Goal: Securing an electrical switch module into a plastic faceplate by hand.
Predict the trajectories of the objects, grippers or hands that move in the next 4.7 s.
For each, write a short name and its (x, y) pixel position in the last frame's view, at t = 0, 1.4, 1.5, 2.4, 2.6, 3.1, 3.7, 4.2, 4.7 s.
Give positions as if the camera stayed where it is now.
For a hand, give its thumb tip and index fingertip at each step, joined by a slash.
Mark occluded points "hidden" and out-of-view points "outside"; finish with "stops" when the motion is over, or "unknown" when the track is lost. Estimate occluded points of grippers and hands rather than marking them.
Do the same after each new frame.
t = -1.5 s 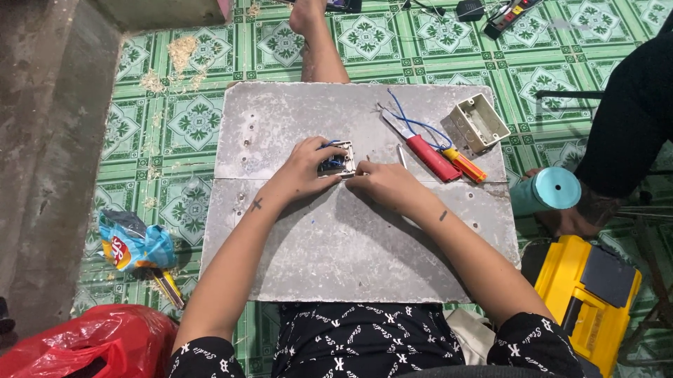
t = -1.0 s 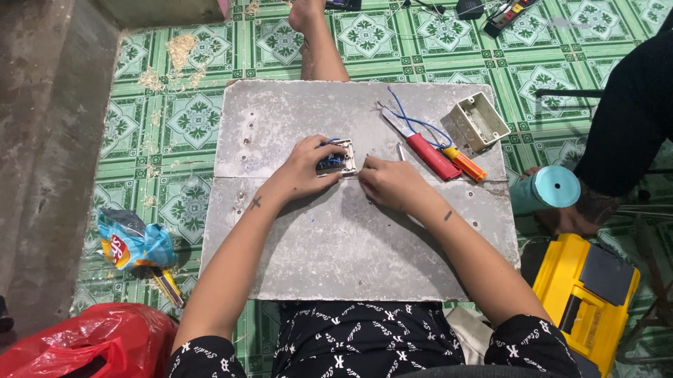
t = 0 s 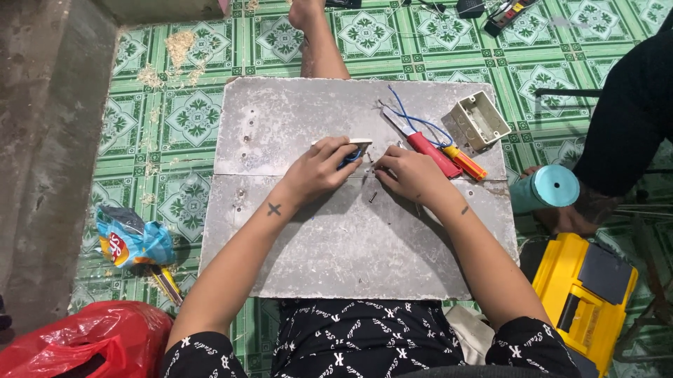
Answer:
white faceplate with switch module and blue wires: (348, 150) (342, 160) (341, 161) stops
left hand: (358, 168)/(355, 160) (345, 181)/(349, 155) (344, 181)/(348, 156) (343, 174)/(348, 156) (340, 175)/(349, 150) (340, 175)/(344, 150) stops
right hand: (381, 177)/(380, 169) (380, 177)/(376, 167) (382, 175)/(378, 166) (373, 172)/(375, 165) (373, 174)/(375, 167) (369, 176)/(371, 171) (360, 171)/(358, 166) stops

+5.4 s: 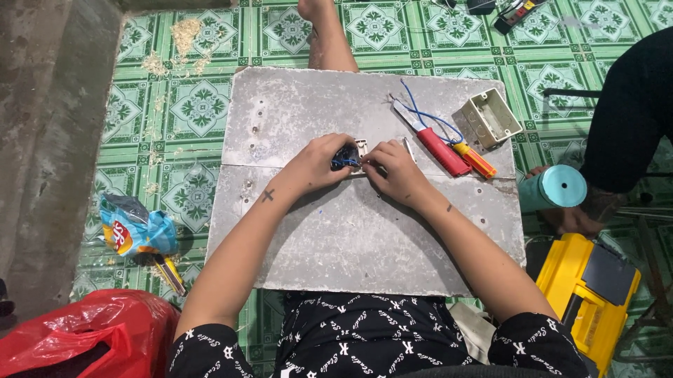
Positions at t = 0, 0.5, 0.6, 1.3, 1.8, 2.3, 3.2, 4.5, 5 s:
right hand: (366, 168)/(363, 162) (365, 169)/(363, 164) (365, 170)/(363, 165) (366, 170)/(363, 164) (366, 172)/(363, 164) (369, 173)/(364, 165) (379, 170)/(377, 164) (391, 158)/(390, 151) (388, 159)/(386, 153)

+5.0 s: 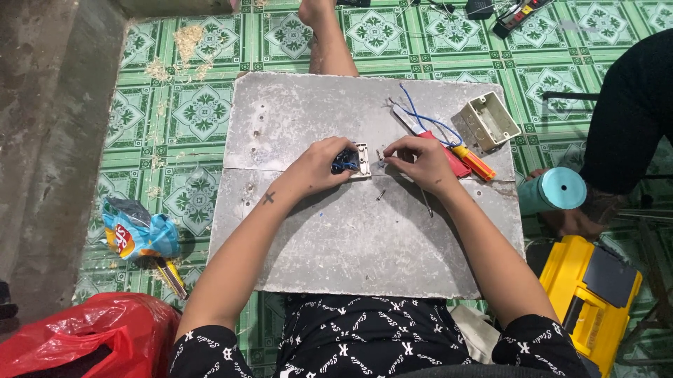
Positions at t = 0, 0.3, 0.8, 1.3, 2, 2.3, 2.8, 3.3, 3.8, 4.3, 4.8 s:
right hand: (388, 162)/(386, 156) (389, 161)/(386, 156) (388, 169)/(386, 161) (388, 171)/(384, 164) (389, 170)/(385, 163) (385, 166)/(384, 162) (394, 168)/(398, 162) (391, 163)/(388, 158) (390, 168)/(385, 162) (386, 165)/(384, 160) (390, 164)/(391, 159)

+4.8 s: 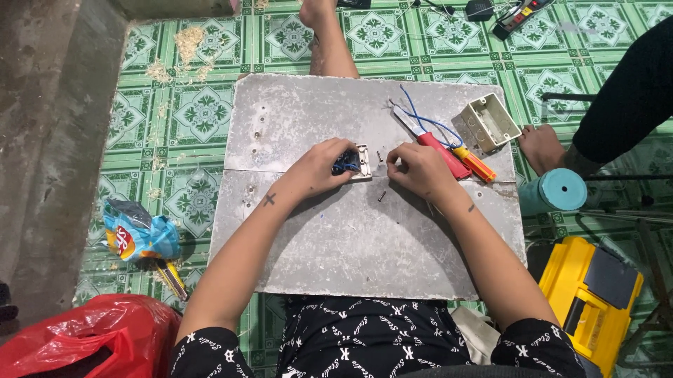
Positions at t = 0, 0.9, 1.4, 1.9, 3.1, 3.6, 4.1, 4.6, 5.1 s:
left hand: (351, 175)/(355, 150) (351, 175)/(354, 150) (352, 175)/(356, 150) (354, 177)/(360, 150) (362, 180)/(366, 158) (365, 172)/(368, 164) (364, 169)/(369, 163) (364, 169)/(369, 161) (355, 182)/(365, 148)
right hand: (390, 167)/(391, 161) (388, 169)/(380, 159) (386, 167)/(378, 159) (385, 168)/(380, 159) (378, 171)/(376, 162) stops

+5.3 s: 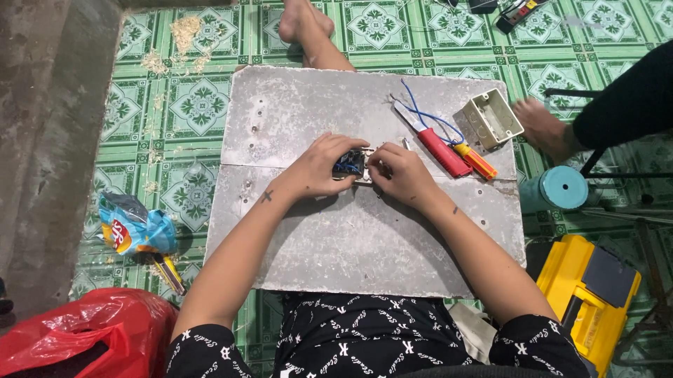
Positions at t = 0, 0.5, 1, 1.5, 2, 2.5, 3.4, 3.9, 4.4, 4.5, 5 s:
right hand: (373, 170)/(372, 164) (369, 176)/(369, 168) (370, 177)/(370, 169) (375, 176)/(374, 169) (372, 177)/(375, 170) (374, 175)/(372, 170) (378, 180)/(370, 174) (375, 179)/(370, 171) (378, 182)/(371, 173) (381, 174)/(376, 165) (398, 161)/(393, 153)

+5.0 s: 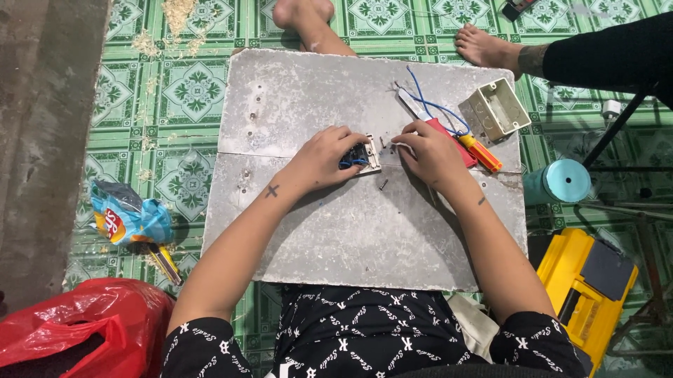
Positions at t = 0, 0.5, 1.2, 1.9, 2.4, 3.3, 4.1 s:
right hand: (401, 152)/(396, 143) (398, 155)/(391, 151) (380, 165)/(377, 160) (376, 163)/(373, 159) (378, 166)/(374, 161) stops

